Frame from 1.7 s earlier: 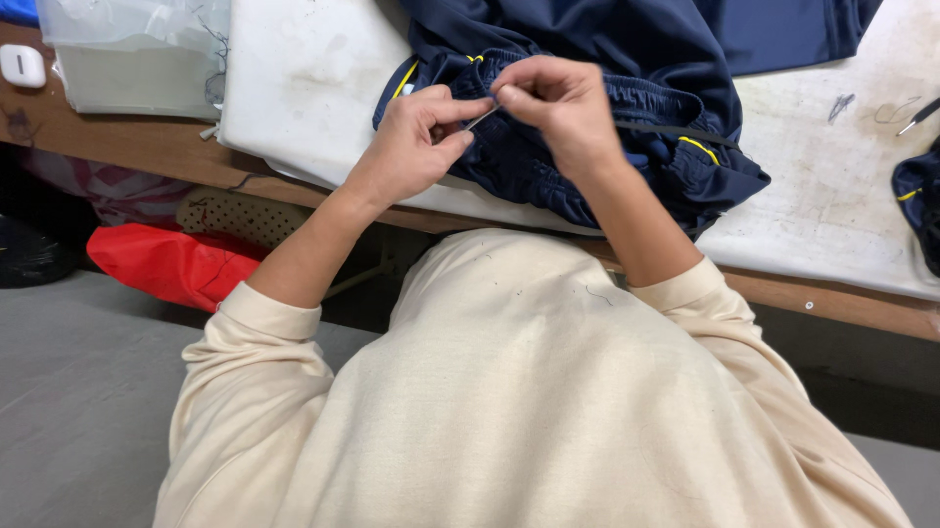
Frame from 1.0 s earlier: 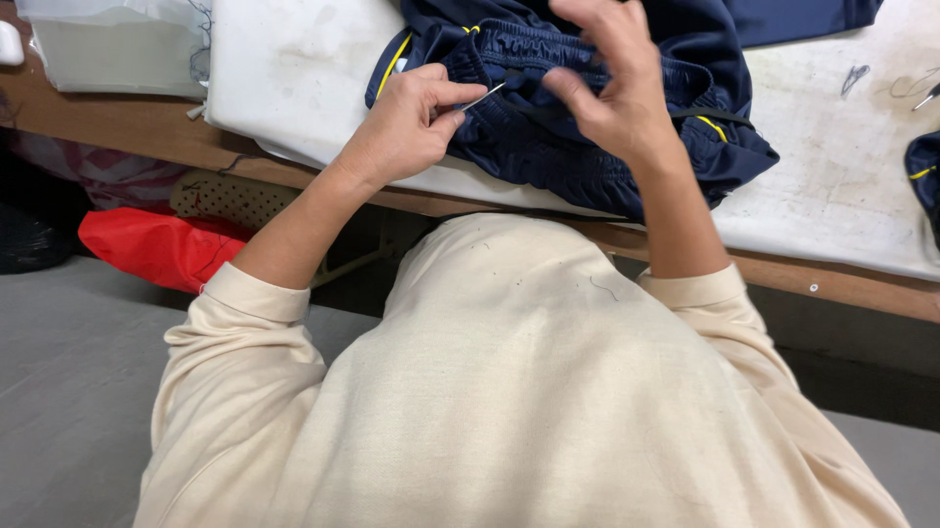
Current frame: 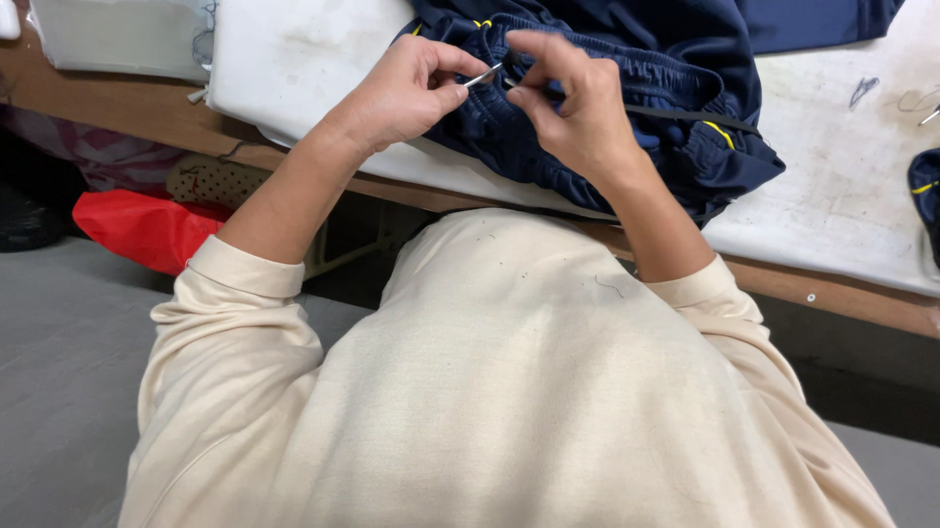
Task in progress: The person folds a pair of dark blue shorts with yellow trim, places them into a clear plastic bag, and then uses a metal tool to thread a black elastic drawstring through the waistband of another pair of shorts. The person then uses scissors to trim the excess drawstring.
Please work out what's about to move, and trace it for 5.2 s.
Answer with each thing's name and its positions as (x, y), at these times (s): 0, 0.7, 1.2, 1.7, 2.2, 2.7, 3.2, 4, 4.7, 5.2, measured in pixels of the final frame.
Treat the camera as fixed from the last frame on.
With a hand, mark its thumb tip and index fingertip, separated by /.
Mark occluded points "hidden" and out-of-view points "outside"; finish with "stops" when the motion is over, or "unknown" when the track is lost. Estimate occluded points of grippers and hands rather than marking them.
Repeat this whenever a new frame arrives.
navy shorts with yellow trim: (632, 81) (632, 81) (632, 81) (606, 98) (597, 100) (605, 100) (605, 105) (619, 111) (610, 93) (616, 93)
long metal threading tool: (476, 81) (352, 178) (479, 76) (674, 56) (658, 54) (648, 44) (623, 89) (622, 112) (629, 126) hidden
black drawstring: (676, 114) (678, 117) (700, 112) (719, 108) (736, 104) (762, 130) (792, 161) (759, 190) (726, 211) (689, 215)
left hand: (464, 93)/(491, 78) (469, 124)/(508, 96) (572, 164)/(557, 168) (591, 77)/(590, 52) (569, 63)/(584, 50) (586, 59)/(577, 56) (575, 60)/(576, 52) (604, 88)/(603, 74) (577, 91)/(575, 59) (584, 103)/(593, 57)
right hand: (517, 90)/(516, 47) (520, 91)/(533, 84) (659, 88)/(669, 75) (642, 76)/(657, 64) (645, 59)/(661, 74) (672, 84)/(667, 74) (689, 127)/(669, 118) (653, 131)/(628, 103) (646, 133)/(630, 117) (629, 129)/(612, 102)

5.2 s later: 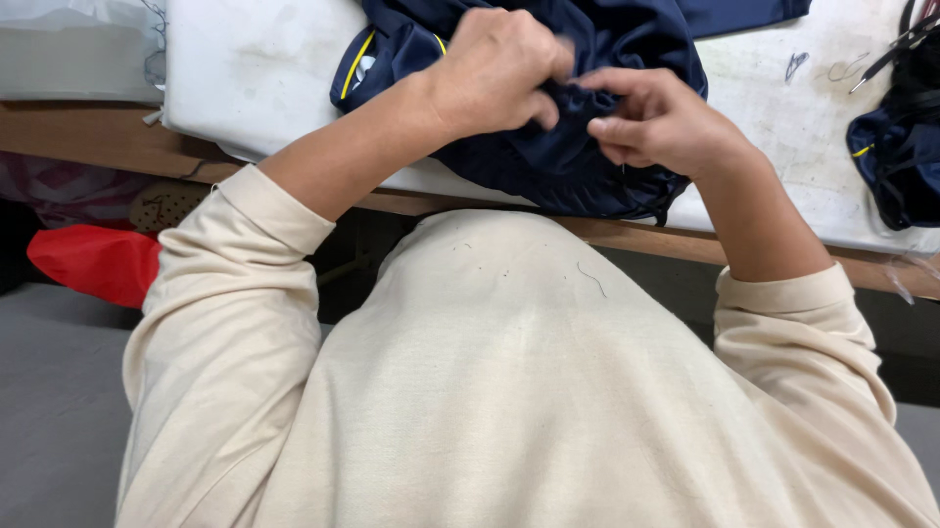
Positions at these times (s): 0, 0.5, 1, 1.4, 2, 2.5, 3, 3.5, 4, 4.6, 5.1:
navy shorts with yellow trim: (573, 95) (568, 97) (561, 82) (565, 75) (560, 76) (588, 73) (564, 76) (562, 72) (571, 62) (573, 70) (584, 78)
left hand: (543, 108)/(548, 62) (538, 114)/(514, 109) (482, 52)/(466, 55) (499, 30)/(495, 43) (474, 47)/(481, 40) (554, 17)/(557, 27) (512, 8)/outside (504, 36)/(493, 49) outside (509, 70)/(518, 54) (521, 58)/(514, 49)
right hand: (590, 130)/(570, 105) (583, 131)/(587, 114) (650, 85)/(657, 94) (627, 79)/(639, 83) (647, 89)/(646, 68) (628, 84)/(651, 76) (652, 101)/(633, 66) (630, 99)/(625, 84) (657, 76)/(642, 39) (675, 95)/(678, 86) (669, 80)/(672, 69)

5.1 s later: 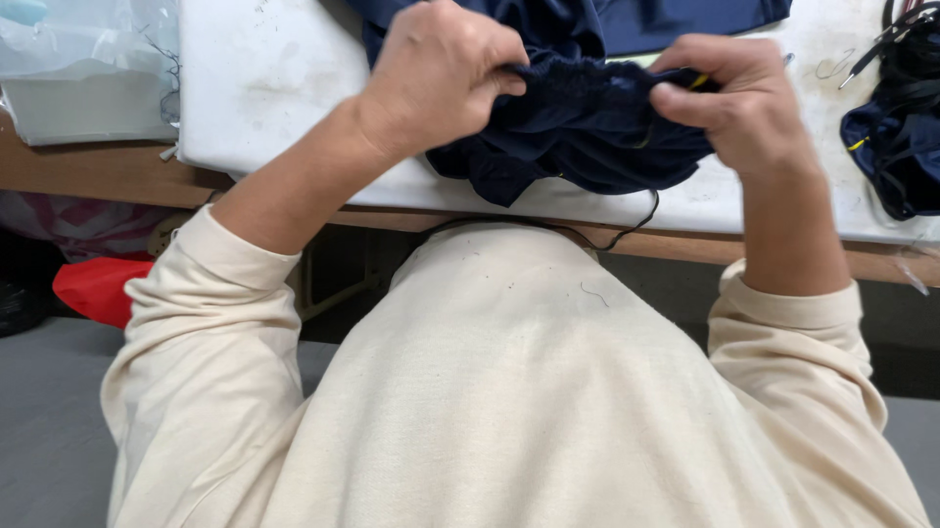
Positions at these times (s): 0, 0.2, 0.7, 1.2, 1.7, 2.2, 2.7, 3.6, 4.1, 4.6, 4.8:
navy shorts with yellow trim: (573, 91) (579, 77) (591, 75) (555, 69) (553, 85) (563, 81) (555, 82) (557, 81) (531, 103) (542, 122) (531, 123)
left hand: (512, 74)/(504, 66) (486, 39)/(485, 32) (509, 55)/(516, 56) (463, 33)/(460, 53) (457, 77)/(458, 94) (491, 58)/(470, 87) (450, 73)/(454, 74) (454, 26)/(459, 18) (473, 99)/(464, 105) (515, 139)/(499, 109) (473, 126)/(485, 114)
right hand: (658, 90)/(661, 80) (710, 69)/(714, 48) (709, 105)/(712, 81) (672, 111)/(667, 91) (674, 102)/(663, 83) (621, 123)/(643, 113) (658, 82)/(649, 71) (622, 107)/(608, 77) (643, 143)/(640, 133) (578, 192)/(556, 150) (619, 182)/(597, 146)

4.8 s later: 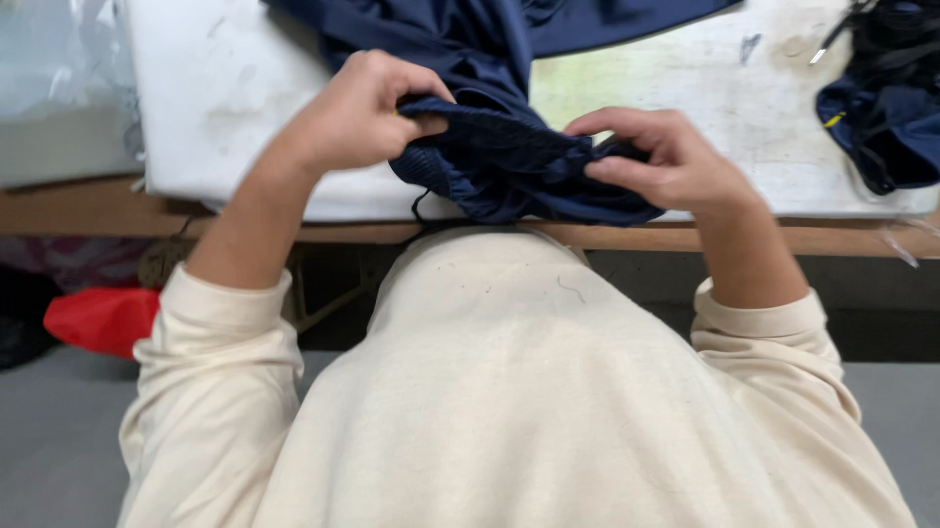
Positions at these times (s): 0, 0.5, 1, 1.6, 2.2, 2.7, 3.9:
navy shorts with yellow trim: (499, 117) (509, 113) (504, 85) (555, 84) (534, 109) (523, 105) (523, 81)
left hand: (440, 126)/(452, 112) (463, 125)/(422, 152) (407, 56)/(410, 67) (448, 20)/outside (498, 108)/(490, 107) (452, 114)/(426, 115) (478, 73)/(452, 79)
right hand: (594, 170)/(569, 135) (627, 147)/(597, 118) (635, 122)/(632, 88) (644, 72)/(619, 38) (627, 134)/(614, 117) (599, 120)/(601, 106) (566, 95)/(551, 65)

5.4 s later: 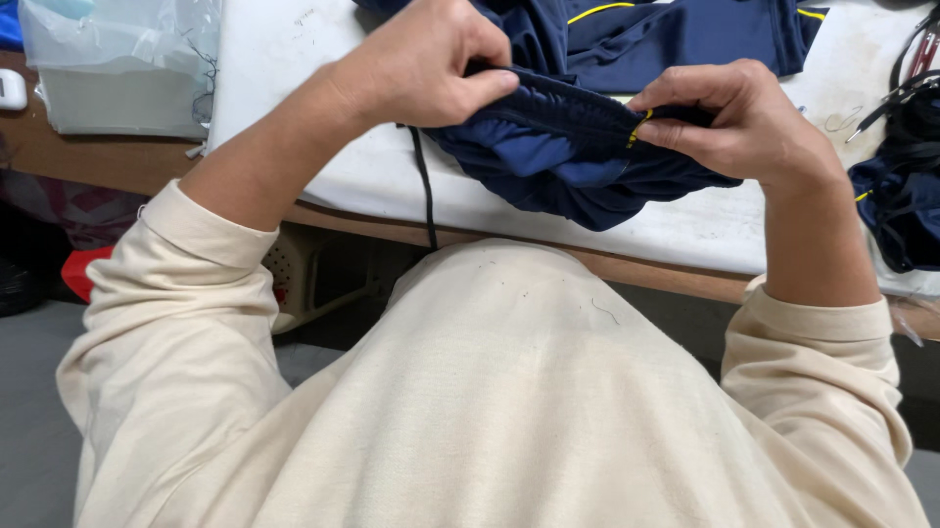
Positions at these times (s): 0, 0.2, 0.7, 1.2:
navy shorts with yellow trim: (566, 110) (568, 120) (577, 107) (612, 114)
left hand: (503, 87)/(487, 92) (540, 103)/(524, 111) (512, 72)/(511, 93) (584, 103)/(578, 106)
right hand: (639, 133)/(633, 115) (587, 137)/(596, 123) (678, 114)/(656, 89) (671, 114)/(661, 99)

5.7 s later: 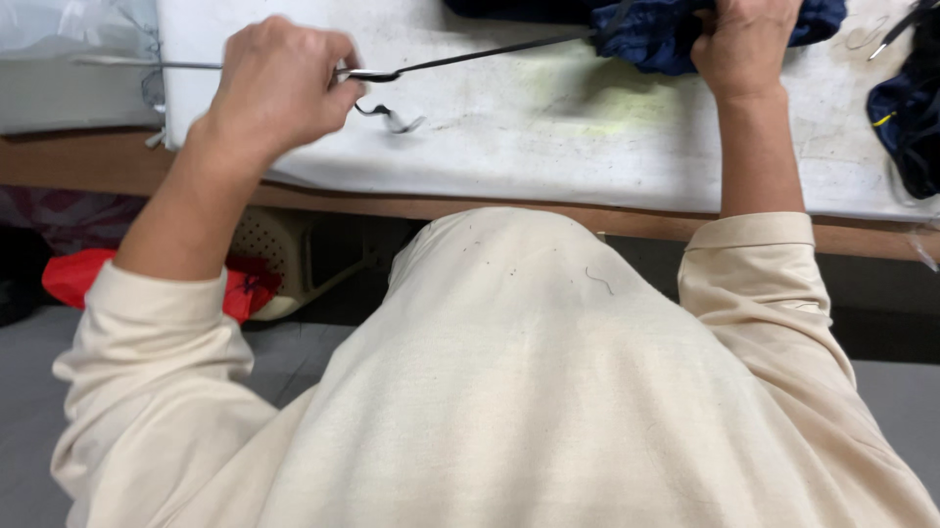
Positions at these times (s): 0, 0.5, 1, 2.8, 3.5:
long metal threading tool: (206, 66) (465, 93) (337, 127) (363, 6) outside
black drawstring: (455, 60) (488, 118) (506, 92) (465, 8) (523, 105)
left hand: (356, 85)/(354, 70) (468, 107)/(490, 81) (455, 94)/(481, 84) (354, 22)/(376, 16) outside

